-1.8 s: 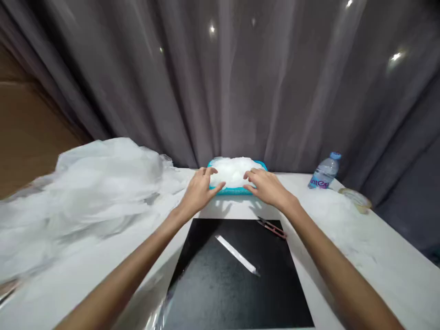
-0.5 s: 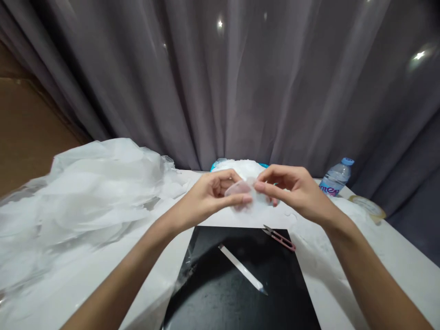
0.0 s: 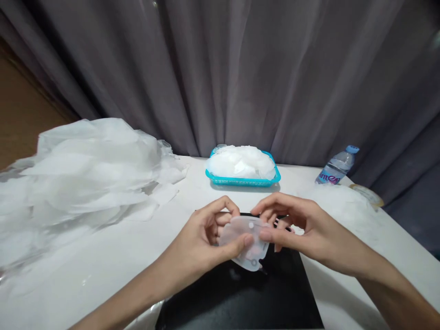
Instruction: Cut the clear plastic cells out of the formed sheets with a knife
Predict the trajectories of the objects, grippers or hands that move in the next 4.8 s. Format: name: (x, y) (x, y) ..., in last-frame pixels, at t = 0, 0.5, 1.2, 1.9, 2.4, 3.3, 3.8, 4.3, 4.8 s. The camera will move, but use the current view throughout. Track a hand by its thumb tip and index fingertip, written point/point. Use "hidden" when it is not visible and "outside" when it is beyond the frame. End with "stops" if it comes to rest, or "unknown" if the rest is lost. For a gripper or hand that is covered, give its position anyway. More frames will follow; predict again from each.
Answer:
translucent plastic cell: (245, 242) (255, 241) (244, 236) (247, 227) (252, 234) (252, 242) (253, 243) (262, 246) (256, 248)
left hand: (257, 239)/(238, 227) (254, 226)/(248, 230) (252, 218)/(253, 235) (249, 215)/(250, 229) (253, 218)/(254, 227) (255, 228)/(247, 227) (256, 231)/(249, 228) (260, 240)/(255, 234) (255, 238)/(251, 227)
right hand: (258, 238)/(252, 218) (267, 228)/(267, 231) (257, 228)/(246, 208) (262, 217)/(259, 221) (263, 213)/(262, 221) (263, 223)/(263, 224) (268, 242)/(271, 243) (272, 241)/(274, 240) (270, 248)/(269, 239)

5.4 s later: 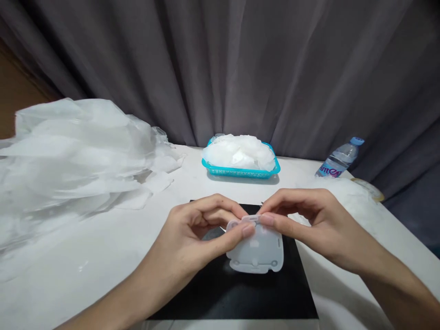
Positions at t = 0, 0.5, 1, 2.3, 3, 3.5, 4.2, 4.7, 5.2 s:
translucent plastic cell: (255, 246) (257, 246) (255, 242) (248, 237) (249, 231) (245, 233) (245, 239) (251, 243) (256, 256)
left hand: (255, 231)/(249, 229) (255, 233)/(252, 231) (252, 229)/(254, 230) (248, 224)/(246, 221) (245, 223)/(245, 203) (247, 221)/(238, 198) (253, 220)/(251, 226) (254, 228)/(256, 235) (256, 222)/(258, 240)
right hand: (258, 222)/(257, 227) (261, 223)/(257, 227) (260, 225)/(256, 227) (262, 225)/(251, 215) (263, 218)/(251, 205) (258, 223)/(244, 212) (263, 216)/(262, 225) (265, 218)/(267, 233) (264, 214)/(266, 234)

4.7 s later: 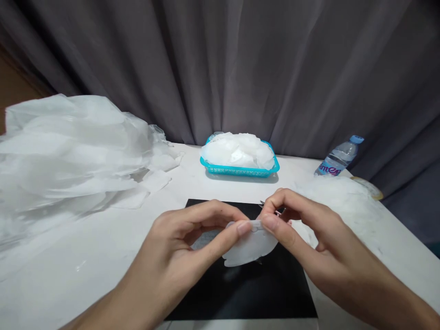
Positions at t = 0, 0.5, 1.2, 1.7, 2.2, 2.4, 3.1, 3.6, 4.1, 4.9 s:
translucent plastic cell: (250, 243) (255, 256) (249, 251) (363, 186) hidden hidden hidden hidden hidden hidden
translucent plastic cell: hidden hidden hidden hidden hidden (253, 156) (268, 199) (278, 219) (283, 226) (274, 210)
left hand: (253, 227)/(256, 234) (255, 221)/(257, 239) (252, 224)/(255, 237) (224, 172)/(220, 176) (254, 159)/(249, 160) (251, 146)/(247, 149) (269, 200)/(264, 176) (272, 201)/(268, 208) (275, 206)/(264, 216) (269, 219)/(271, 218)
right hand: (264, 217)/(267, 232) (263, 212)/(265, 234) (256, 224)/(255, 226) (355, 166)/(357, 177) (362, 152)/(360, 164) (330, 151)/(326, 157) (280, 195)/(275, 184) (293, 201)/(286, 183) (295, 205)/(292, 182) (291, 205)/(287, 203)

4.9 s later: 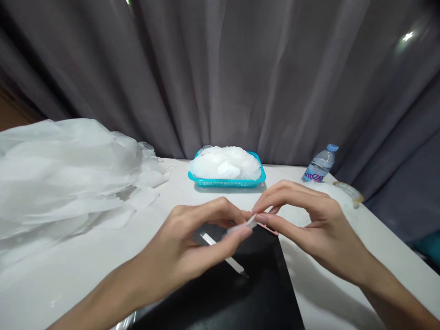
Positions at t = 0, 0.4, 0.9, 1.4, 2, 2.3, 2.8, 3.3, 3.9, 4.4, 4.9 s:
translucent plastic cell: (246, 225) (245, 231) (249, 240) (247, 220) (253, 219) (253, 218) (248, 214) (240, 240) (242, 254) (243, 253) (246, 254)
pink thread snips: (268, 227) (268, 227) (268, 227) (268, 227) (267, 223) (267, 222) (273, 200) (290, 209) (274, 218) (270, 217) (269, 218)
left hand: (243, 234)/(244, 232) (248, 223)/(243, 216) (251, 218)/(251, 219) (246, 213)/(250, 212) (235, 227)/(258, 221) (225, 229)/(252, 224) (229, 224)/(250, 226) (243, 222)/(243, 220) (248, 225)/(246, 234) (248, 226)/(247, 232) (249, 229)/(250, 232)
right hand: (260, 220)/(256, 218) (260, 207)/(248, 204) (258, 217)/(247, 205) (258, 210)/(249, 212) (261, 217)/(260, 209) (261, 220)/(261, 218) (269, 194)/(272, 203) (279, 224)/(269, 205) (274, 227)/(252, 202) (272, 226)/(250, 200) (273, 230)/(251, 202)

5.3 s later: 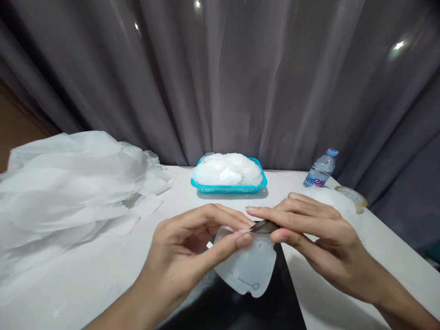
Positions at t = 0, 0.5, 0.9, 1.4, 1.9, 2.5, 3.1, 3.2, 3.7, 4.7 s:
translucent plastic cell: (246, 260) (246, 260) (246, 260) (245, 258) (245, 257) (239, 247) (236, 244) (237, 244) (239, 197) hidden
pink thread snips: (268, 226) (266, 226) hidden hidden hidden hidden hidden hidden (270, 201) (262, 213)
left hand: (248, 238)/(250, 237) (248, 240)/(251, 242) (250, 236)/(254, 236) (249, 238)/(252, 238) (247, 231)/(249, 231) (244, 225)/(247, 225) (239, 227)/(243, 227) (239, 228)/(244, 227) (231, 201)/(232, 201) (239, 178)/(243, 175)
right hand: (273, 239)/(251, 211) (272, 238)/(249, 210) (271, 240)/(248, 210) (272, 238)/(248, 209) (276, 225)/(255, 203) (276, 227)/(253, 203) (274, 229)/(252, 205) (274, 231)/(253, 206) (265, 202)/(260, 199) (256, 216)/(256, 214)

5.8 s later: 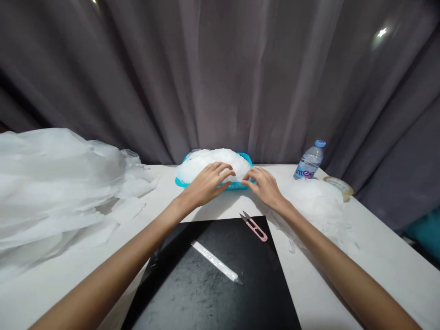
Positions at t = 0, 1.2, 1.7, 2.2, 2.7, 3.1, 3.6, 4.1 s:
translucent plastic cell: hidden (229, 223) (233, 234) (225, 217) (225, 237) (224, 235) (226, 243) (225, 237)
left hand: (229, 180)/(234, 176) (237, 226)/(235, 215) (235, 220)/(227, 224) (223, 206)/(215, 213) (234, 232)/(231, 243) (231, 227)/(225, 241) (235, 232)/(228, 229) (232, 222)/(226, 217)
right hand: (244, 178)/(245, 183) (246, 214)/(242, 205) (255, 204)/(256, 210) (256, 199)/(251, 198) (246, 220)/(248, 228) (245, 240)/(246, 235) (238, 238)/(237, 222) (243, 240)/(240, 210)

